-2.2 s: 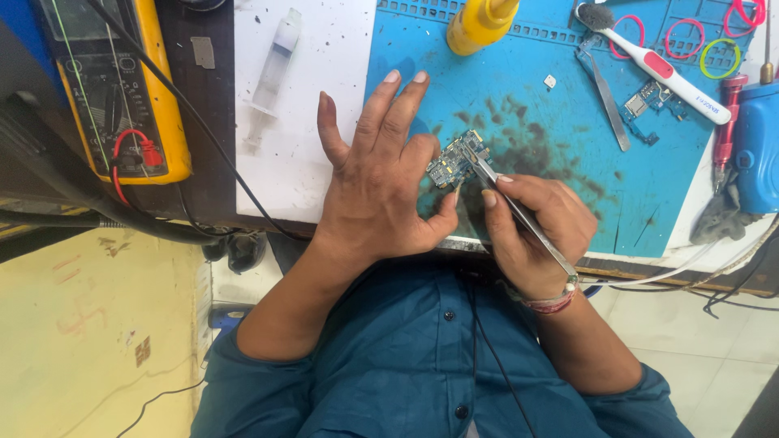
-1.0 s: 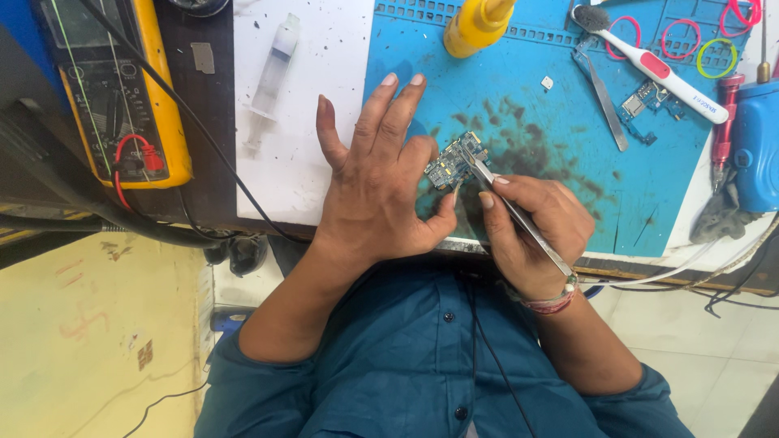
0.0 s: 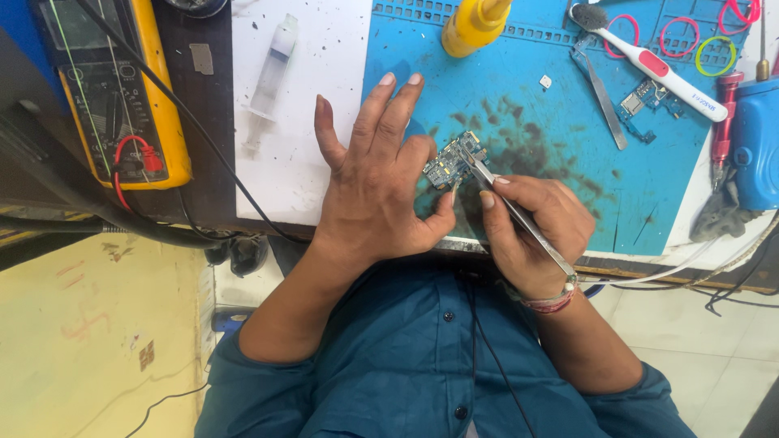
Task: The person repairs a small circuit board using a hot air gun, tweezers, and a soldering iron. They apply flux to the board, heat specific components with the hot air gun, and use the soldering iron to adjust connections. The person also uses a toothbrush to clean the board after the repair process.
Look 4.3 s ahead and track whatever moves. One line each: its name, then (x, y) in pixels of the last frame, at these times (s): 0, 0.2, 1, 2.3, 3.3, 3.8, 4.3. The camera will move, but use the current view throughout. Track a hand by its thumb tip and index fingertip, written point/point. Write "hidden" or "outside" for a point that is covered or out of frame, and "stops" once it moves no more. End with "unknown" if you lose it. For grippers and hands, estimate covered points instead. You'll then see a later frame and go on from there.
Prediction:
pointed metal tweezers: (516, 212) (516, 212) (517, 211) (516, 208) (575, 123) stops
right hand: (487, 188)/(503, 185) (488, 189)/(502, 185) (488, 188)/(503, 185) (490, 186)/(504, 180) outside unknown

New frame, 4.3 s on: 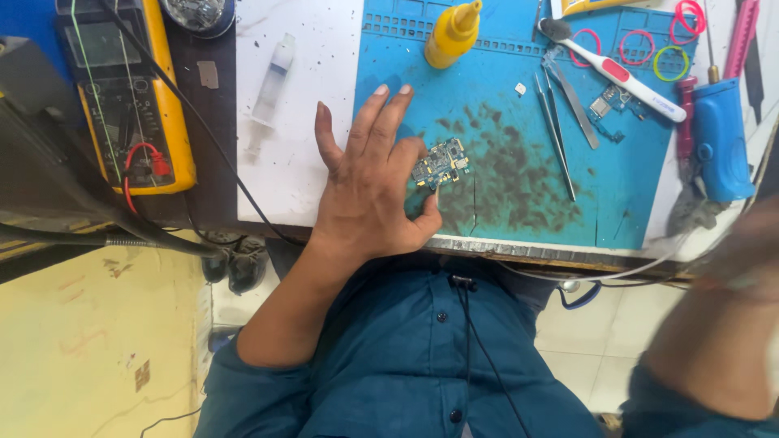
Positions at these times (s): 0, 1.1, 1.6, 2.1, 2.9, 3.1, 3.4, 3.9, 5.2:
right hand: (766, 169)/outside (501, 172)/(511, 166) stops

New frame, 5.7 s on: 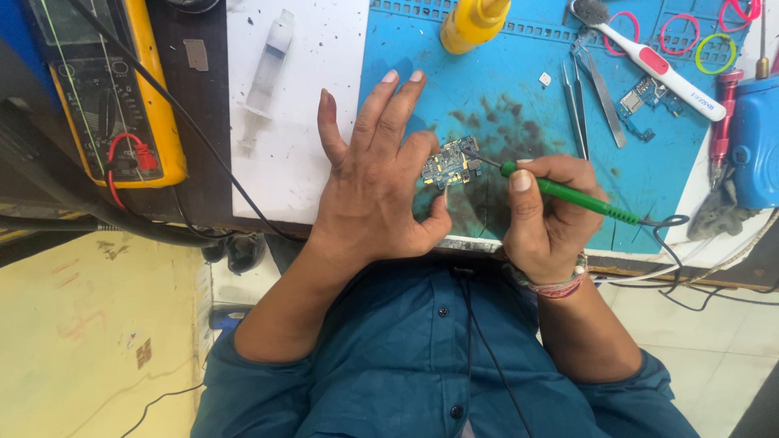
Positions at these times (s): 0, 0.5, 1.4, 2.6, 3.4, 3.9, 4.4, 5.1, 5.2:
green soldering iron: (560, 191) (563, 194) (537, 225) (529, 227) stops
right hand: (521, 171)/(527, 165) (528, 174)/(533, 168) (511, 198)/(528, 193) (499, 198)/(515, 199) stops

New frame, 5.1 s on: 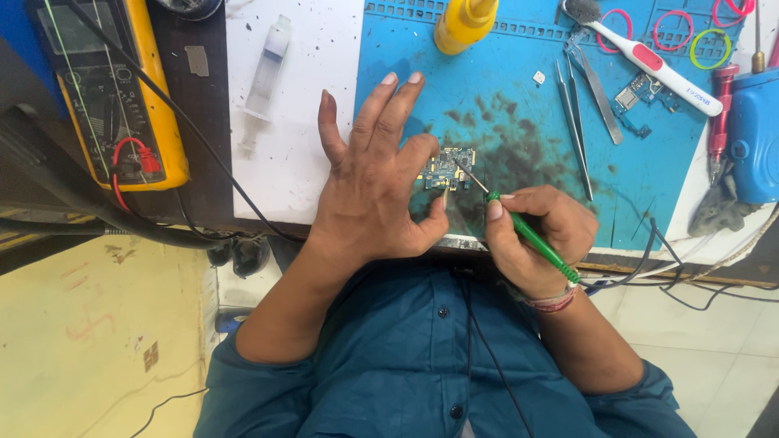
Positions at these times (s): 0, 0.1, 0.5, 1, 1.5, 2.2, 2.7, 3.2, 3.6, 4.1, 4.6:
small blue circuit board: (447, 169) (447, 169) (447, 169) (447, 169) (447, 169) (447, 169) (447, 168) (448, 157) (455, 150) (462, 156) (469, 165)
green soldering iron: (522, 226) (525, 226) (524, 226) (522, 225) (522, 225) (523, 225) (527, 225) (548, 220) (556, 210) (563, 210) (580, 218)
left hand: (441, 198)/(426, 159) (440, 199)/(426, 160) (441, 201)/(425, 158) (440, 199)/(424, 159) (440, 199)/(424, 157) (440, 199)/(424, 157) (441, 204)/(426, 158) (447, 196)/(410, 157) (444, 215)/(437, 143) (449, 204)/(438, 126) (451, 202)/(467, 130)
right hand: (496, 200)/(509, 201) (498, 198)/(513, 199) (496, 198)/(514, 199) (495, 199)/(511, 199) (497, 197)/(510, 199) (496, 199)/(513, 200) (502, 197)/(516, 197) (526, 200)/(535, 177) (526, 198)/(552, 171) (538, 204)/(562, 172) (561, 199)/(580, 182)

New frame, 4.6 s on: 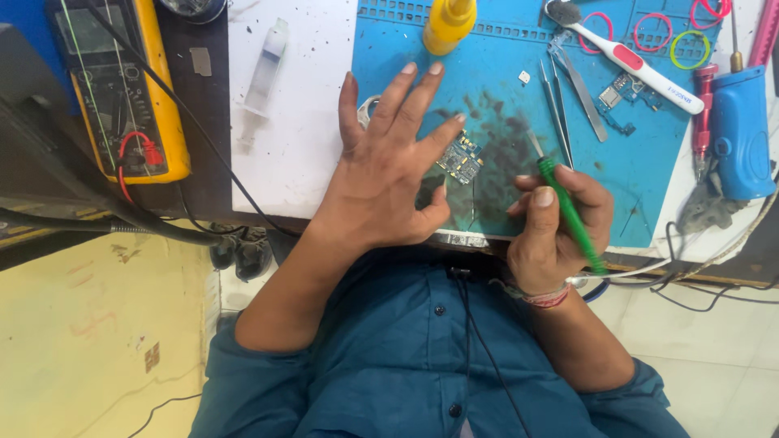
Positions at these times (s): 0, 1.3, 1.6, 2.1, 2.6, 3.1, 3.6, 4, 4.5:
small blue circuit board: (458, 158) (433, 161) stops
green soldering iron: (565, 207) (513, 229) (509, 227) (507, 225) stops
left hand: (441, 194)/(455, 124) (422, 193)/(399, 159) stops
right hand: (546, 189)/(564, 172) (482, 205)/(493, 201) (480, 205)/(491, 198) stops

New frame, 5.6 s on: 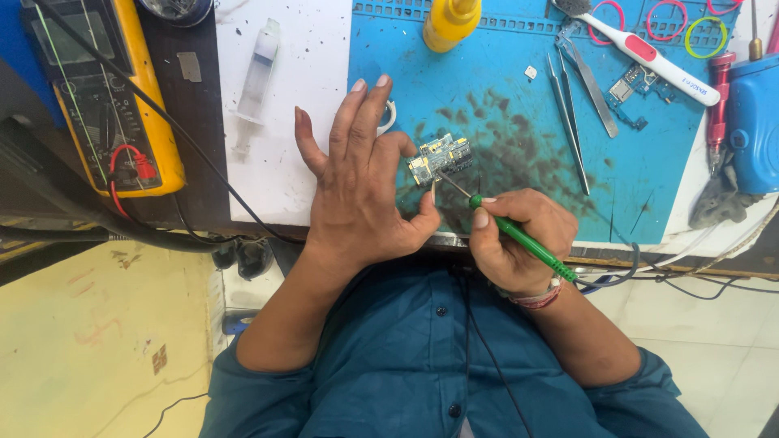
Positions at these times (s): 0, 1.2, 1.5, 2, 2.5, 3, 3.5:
green soldering iron: (510, 229) (628, 250) hidden hidden hidden hidden hidden
white and red toothbrush: (638, 46) (638, 46) (638, 46) (638, 46) (638, 46) (673, 46) (519, 186)
yellow squeeze bottle: (452, 22) (452, 22) (452, 22) (452, 22) (452, 22) (452, 22) (462, 48)
left hand: (427, 192)/(404, 156) (428, 193)/(413, 137) (427, 190)/(418, 136) (423, 185)/(416, 131) (423, 185)/(413, 122) (377, 139)/(340, 81) (459, 51)/outside
right hand: (482, 206)/(491, 203) (595, 218)/(601, 218) unknown

